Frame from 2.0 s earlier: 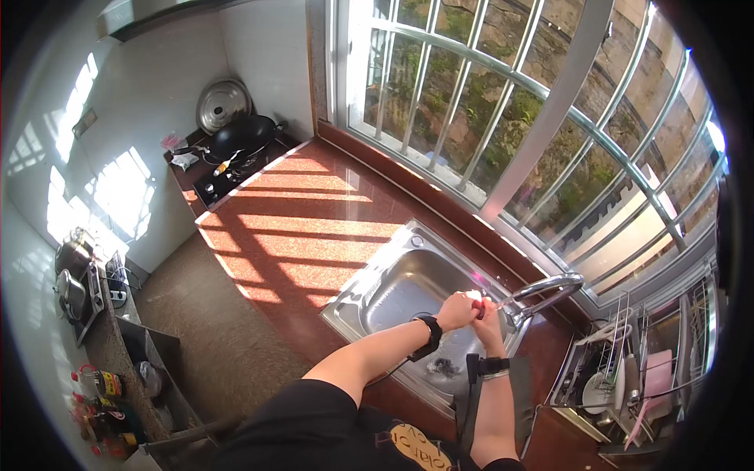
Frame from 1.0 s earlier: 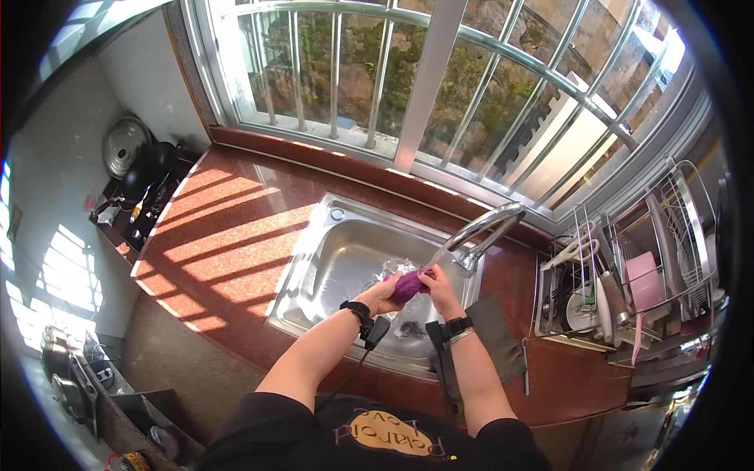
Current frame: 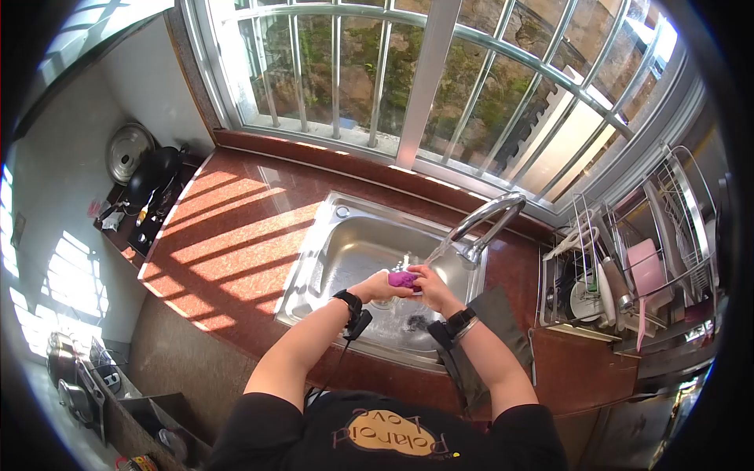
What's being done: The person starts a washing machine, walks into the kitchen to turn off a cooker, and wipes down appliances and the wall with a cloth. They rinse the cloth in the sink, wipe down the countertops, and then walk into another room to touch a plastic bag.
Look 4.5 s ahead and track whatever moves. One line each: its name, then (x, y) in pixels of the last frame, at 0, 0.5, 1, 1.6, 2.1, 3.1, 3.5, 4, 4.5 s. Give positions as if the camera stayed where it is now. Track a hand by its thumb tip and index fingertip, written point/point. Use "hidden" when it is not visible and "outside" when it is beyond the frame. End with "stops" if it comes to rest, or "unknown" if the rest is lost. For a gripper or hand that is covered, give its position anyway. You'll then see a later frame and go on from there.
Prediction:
purple cleaning cloth: (403, 279) (422, 275) (410, 268) (417, 274) (423, 266) (410, 290) (412, 271) (396, 288) hidden
left hand: (409, 296)/(398, 287) (425, 285)/(418, 272) (402, 260)/(399, 250) (410, 255)/(412, 253) (420, 260)/(424, 256) (425, 289)/(419, 292) (426, 264)/(422, 268) (409, 300)/(407, 296) (389, 296)/(384, 289)
right hand: (412, 283)/(407, 270) (419, 276)/(420, 256) (411, 282)/(423, 268) (429, 265)/(429, 260) (419, 265)/(418, 256) (417, 273)/(415, 271) (447, 264)/(448, 260) (411, 302)/(397, 280) (391, 286)/(393, 281)

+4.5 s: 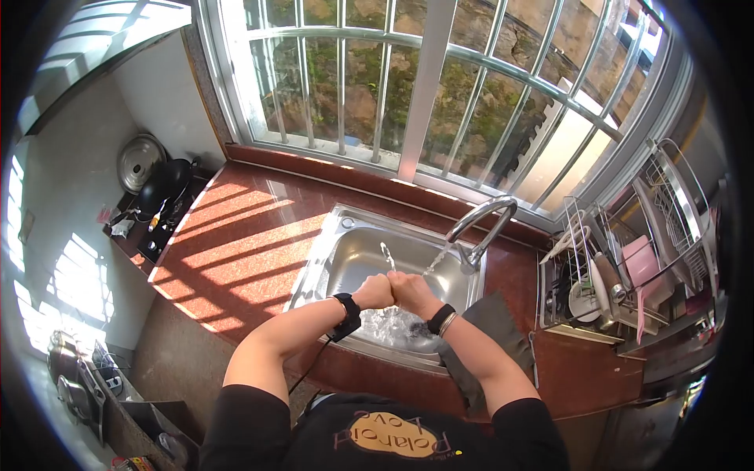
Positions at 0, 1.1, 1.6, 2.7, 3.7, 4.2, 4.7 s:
purple cleaning cloth: hidden (210, 321) (107, 375) (90, 400) (94, 402) (87, 391) (81, 383)
left hand: (391, 299)/(386, 293) (203, 316)/(212, 306) (102, 377)/(100, 377) (94, 401)/(89, 403) (99, 402)/(93, 405) (93, 394)/(91, 394) (66, 400)/(65, 399)
right hand: (393, 288)/(395, 284) (217, 326)/(211, 313) (116, 364)/(106, 359) (89, 383)/(85, 383) (88, 361)/(86, 363) (83, 384)/(82, 391) (83, 382)/(83, 388)

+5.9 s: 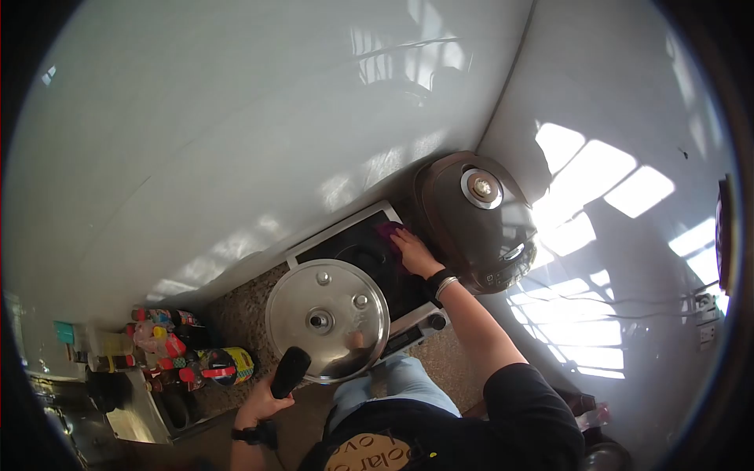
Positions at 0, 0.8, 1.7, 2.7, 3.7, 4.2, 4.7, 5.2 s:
purple cleaning cloth: (389, 235) (362, 228) (454, 328) (385, 337) (393, 327) (459, 311) (451, 220) (446, 212)
silver pressure cooker with black handle: (326, 320) (324, 328) (345, 282) (351, 272) stops
left hand: (292, 401)/(288, 387) (300, 411)/(292, 394) (313, 368)/(306, 362) (280, 357)/(281, 337) (267, 359)/(274, 354) (273, 362)/(275, 356) (278, 357)/(282, 355) (278, 381)/(279, 379)
right hand: (403, 251)/(391, 237) (367, 233)/(359, 215) (462, 337)/(458, 321) (368, 354)/(365, 339) (394, 335)/(391, 333) (476, 308)/(474, 295) (437, 204)/(433, 193) (440, 226)/(431, 221)

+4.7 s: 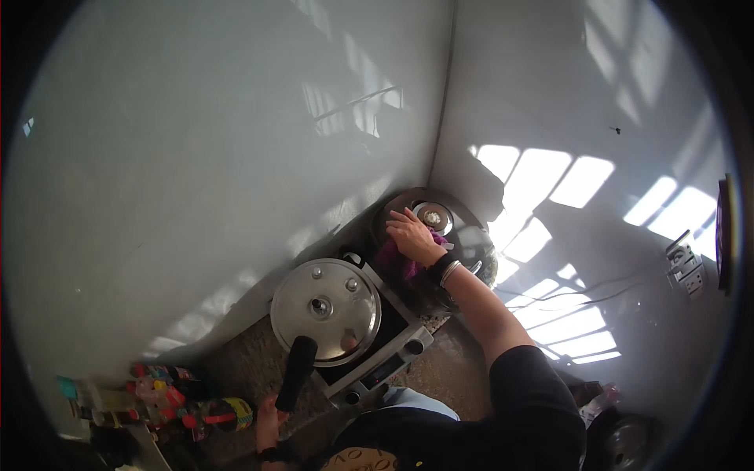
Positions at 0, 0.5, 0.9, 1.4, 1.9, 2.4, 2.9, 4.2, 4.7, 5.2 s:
purple cleaning cloth: (409, 252) (400, 246) (406, 181) (393, 205) (427, 281) (383, 210) (381, 229) (477, 223) (466, 204) (375, 124)
left hand: (273, 399)/(277, 397) (277, 422)/(278, 420) (283, 441)/(279, 437) (286, 443)/(285, 440) (278, 432)/(278, 429) (283, 430)/(281, 427) (287, 429)/(286, 426) (276, 419)/(274, 416) (285, 422)/(281, 420) (296, 439)/(292, 439)
right hand: (394, 241)/(389, 232) (398, 259)/(389, 256) (408, 192)/(399, 188) (379, 223)/(376, 225) (426, 308)/(428, 308) (397, 211)/(386, 209) (398, 240)/(387, 242) (479, 233)/(476, 220) (466, 212)/(465, 206) (368, 134)/(382, 110)

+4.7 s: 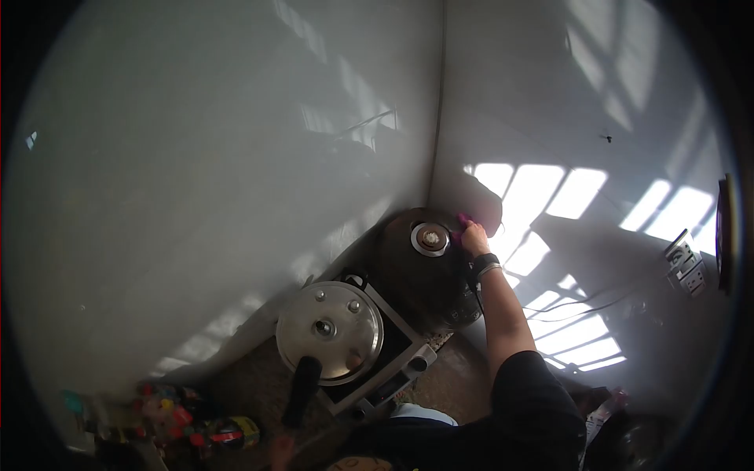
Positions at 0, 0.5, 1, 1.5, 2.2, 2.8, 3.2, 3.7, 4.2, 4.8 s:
purple cleaning cloth: (464, 221) (371, 149) (309, 239) (316, 262) (240, 285) (130, 317) (222, 347) (154, 371) (119, 381) (113, 395)
silver pressure cooker with black handle: (329, 333) (329, 333) (329, 333) (336, 338) (349, 340) (367, 318) stops
left hand: (292, 440)/(288, 437) (303, 456)/(299, 455) (266, 439)/(260, 430) (306, 422)/(294, 398) (301, 430)/(288, 413) (295, 423)/(266, 403) (254, 460)/(237, 448) outside outside outside
right hand: (464, 230)/(464, 223) (364, 159)/(377, 135) (324, 242)/(308, 243) (328, 266)/(319, 268) (261, 279)/(245, 287) (146, 312)/(134, 318) (235, 341)/(234, 338) (169, 370)/(162, 374) (131, 384)/(129, 382) (121, 396)/(119, 398)

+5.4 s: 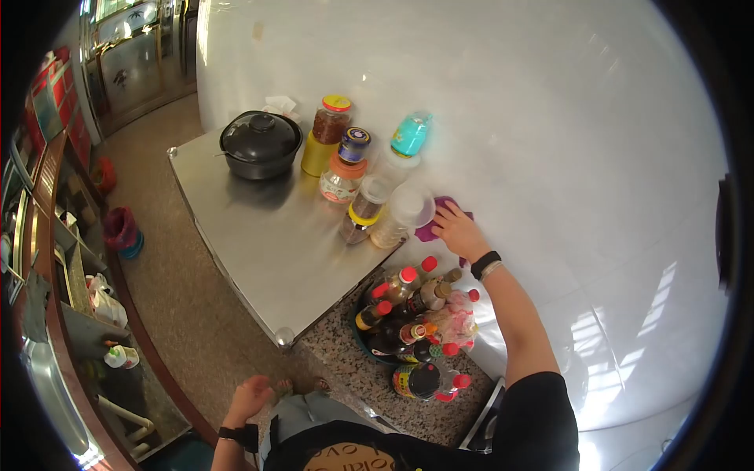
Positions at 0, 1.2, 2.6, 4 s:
purple cleaning cloth: (441, 219) (450, 245) (595, 216) (524, 110)
left hand: (271, 392)/(267, 382) (340, 289)/(343, 283) (419, 223)/(420, 222) (229, 341)/(222, 325)
right hand: (440, 235)/(436, 231) (455, 258)/(454, 257) (591, 238)/(594, 213) (525, 131)/(517, 106)

